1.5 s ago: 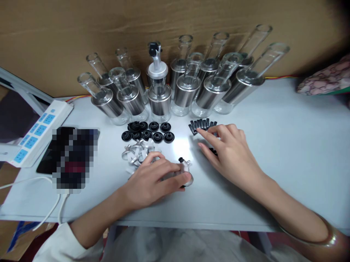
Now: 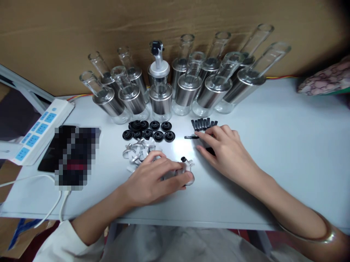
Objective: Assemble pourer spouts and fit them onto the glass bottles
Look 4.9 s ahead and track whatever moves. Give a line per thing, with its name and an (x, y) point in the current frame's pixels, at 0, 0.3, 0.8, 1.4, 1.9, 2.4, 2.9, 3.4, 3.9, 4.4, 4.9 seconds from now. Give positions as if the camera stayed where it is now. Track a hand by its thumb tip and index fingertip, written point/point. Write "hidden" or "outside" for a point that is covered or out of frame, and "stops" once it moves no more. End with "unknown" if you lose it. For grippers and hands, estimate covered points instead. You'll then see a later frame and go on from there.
silver pourer spout with black stopper: (187, 170) (187, 169) (178, 157) (174, 176) (174, 175) (175, 176) (176, 179) (176, 180) (175, 179) (177, 180) (177, 185)
black plastic spout lever: (191, 137) (190, 142) (192, 160) (187, 184) (184, 178) (183, 182) (184, 185) (185, 183) (180, 183) (187, 187) (185, 191)
left hand: (185, 181)/(192, 177) (182, 178)/(189, 174) (165, 168)/(179, 166) (183, 185)/(173, 179) (184, 185)/(172, 179) (190, 205)/(172, 179) (191, 204)/(170, 182) (182, 188)/(171, 183) (184, 184)/(172, 183) (188, 190)/(172, 184) (195, 213)/(173, 187)
right hand: (199, 145)/(196, 136) (198, 147)/(195, 146) (199, 161)/(197, 165) (195, 185)/(193, 188) (189, 178)/(190, 175) (188, 175)/(191, 171) (186, 176)/(189, 175) (187, 186)/(190, 178) (186, 183)/(178, 185) (188, 182)/(189, 173) (187, 192)/(191, 180)

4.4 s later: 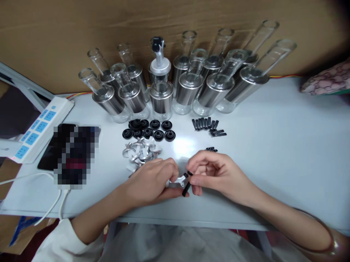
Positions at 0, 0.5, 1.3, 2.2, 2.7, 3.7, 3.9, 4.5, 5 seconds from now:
black plastic spout lever: (187, 188) (185, 191) (184, 183) (183, 183) (183, 177) (184, 181) (185, 180) (184, 180) (182, 178)
left hand: (188, 190)/(172, 184) (194, 214)/(173, 187) (194, 204)/(172, 184) (187, 189)/(171, 184) (190, 195)/(169, 177) (192, 196)/(173, 181) (192, 194)/(172, 181) (192, 196)/(172, 181) (188, 189)/(171, 179)
right hand: (188, 183)/(190, 173) (187, 192)/(191, 180) (187, 182)/(187, 174) (184, 184)/(183, 176) (187, 180)/(182, 169) (185, 177)/(184, 173) (184, 176)/(183, 170) (186, 177)/(186, 168) (186, 173)/(184, 169)

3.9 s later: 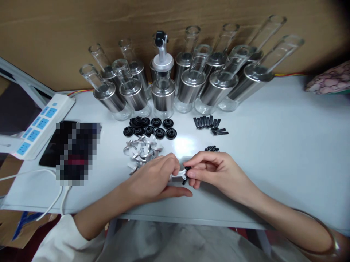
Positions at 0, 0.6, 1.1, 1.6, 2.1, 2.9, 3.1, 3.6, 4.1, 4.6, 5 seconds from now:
silver pourer spout with black stopper: (178, 174) (178, 173) (178, 172) (179, 173) (180, 174) (180, 174) (177, 171) (176, 179) (184, 181) (180, 173) (184, 171)
black plastic spout lever: (186, 178) (185, 178) (183, 176) (183, 177) (182, 177) (182, 176) (182, 172) (185, 182) (198, 175) (188, 164) (177, 156)
left hand: (193, 192)/(173, 178) (193, 194)/(173, 178) (189, 187)/(172, 177) (185, 179)/(172, 177) (186, 181)/(174, 179) (181, 179)/(173, 180) (177, 175)/(169, 178) (179, 188)/(163, 184) (183, 194)/(199, 178) (190, 201)/(184, 165) (180, 180)/(192, 164)
right hand: (186, 173)/(184, 168) (187, 175)/(188, 166) (187, 171)/(185, 167) (186, 170)/(186, 167) (186, 173)/(186, 169) (186, 173)/(187, 169) (188, 175)/(186, 168) (191, 182)/(182, 175) (196, 160)/(186, 165) (185, 186)/(187, 175) (189, 179)/(189, 188)

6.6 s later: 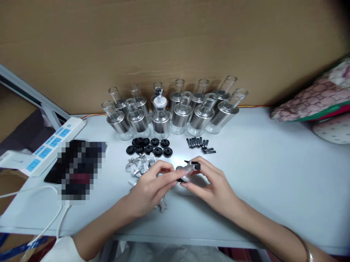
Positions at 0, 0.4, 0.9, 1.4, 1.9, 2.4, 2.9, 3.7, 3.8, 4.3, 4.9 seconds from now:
silver pourer spout with black stopper: (185, 172) (200, 164) (200, 160) (204, 160) (232, 155) (215, 153) (211, 153) (199, 121) (195, 123) (192, 135) (190, 132)
black plastic spout lever: (192, 164) (214, 157) (225, 152) (237, 148) (250, 142) (228, 143) (221, 143) (207, 101) (203, 104) (192, 120) (192, 118)
glass bottle with steel sleeve: (181, 116) (181, 116) (181, 116) (181, 116) (193, 117) (189, 176) (183, 172) (183, 169) stops
left hand: (172, 181)/(188, 173) (178, 166)/(195, 156) (159, 115)/(155, 83) (186, 104)/(205, 58) (198, 105)/(211, 57) (202, 157)/(174, 138) (198, 186)/(179, 139) (193, 178)/(190, 153) (193, 179)/(190, 154) (194, 180)/(193, 153) (195, 186)/(186, 151)
right hand: (182, 182)/(187, 178) (196, 173)/(204, 172) (199, 169)/(194, 163) (201, 169)/(197, 162) (225, 163)/(223, 154) (191, 185)/(210, 148) (187, 182)/(207, 147) (194, 151)/(196, 104) (191, 152)/(192, 107) (185, 159)/(182, 137) (183, 158)/(189, 134)

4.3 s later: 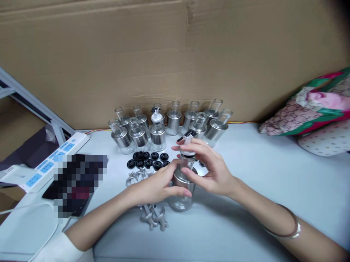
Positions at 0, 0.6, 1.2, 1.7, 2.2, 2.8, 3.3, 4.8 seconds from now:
silver pourer spout with black stopper: (188, 148) (185, 146) (185, 151) (189, 151) (184, 109) (184, 119) (179, 116) (179, 116)
black plastic spout lever: (186, 136) (186, 134) (185, 140) (189, 139) (183, 98) (186, 111) (180, 109) (180, 109)
glass bottle with steel sleeve: (183, 183) (184, 182) (183, 188) (187, 189) (183, 135) (180, 136) (179, 133) (176, 135)
left hand: (192, 192)/(191, 166) (193, 198)/(184, 163) (189, 200)/(182, 170) (196, 203)/(184, 167) (190, 144)/(179, 123) (184, 141)/(177, 126) (181, 139)/(175, 118) (130, 130)/(122, 109)
right hand: (183, 171)/(179, 150) (181, 170)/(184, 148) (182, 170)/(184, 153) (185, 167)/(185, 155) (237, 132)/(239, 118) (240, 138)/(245, 123) (213, 130)/(210, 122) (206, 137)/(211, 116)

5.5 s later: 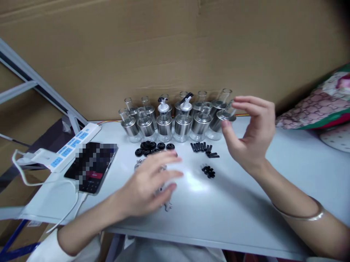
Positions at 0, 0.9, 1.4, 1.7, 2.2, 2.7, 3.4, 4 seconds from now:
bare silver pourer spout: (167, 205) (167, 205) (180, 185) (177, 187) (182, 181) (181, 185) (186, 175) (182, 176)
left hand: (171, 180)/(183, 174) (163, 184)/(169, 182) (176, 192)/(174, 186) (169, 182)/(174, 183) (170, 180)/(178, 181) (176, 191)/(175, 178) (182, 181)/(188, 178) (180, 180)/(182, 177)
right hand: (222, 123)/(231, 105) (171, 192)/(170, 195) (183, 175)/(184, 183) (178, 184)/(180, 189) (181, 175)/(182, 186) (181, 177)/(174, 172) (186, 168)/(183, 170) (207, 157)/(207, 160)

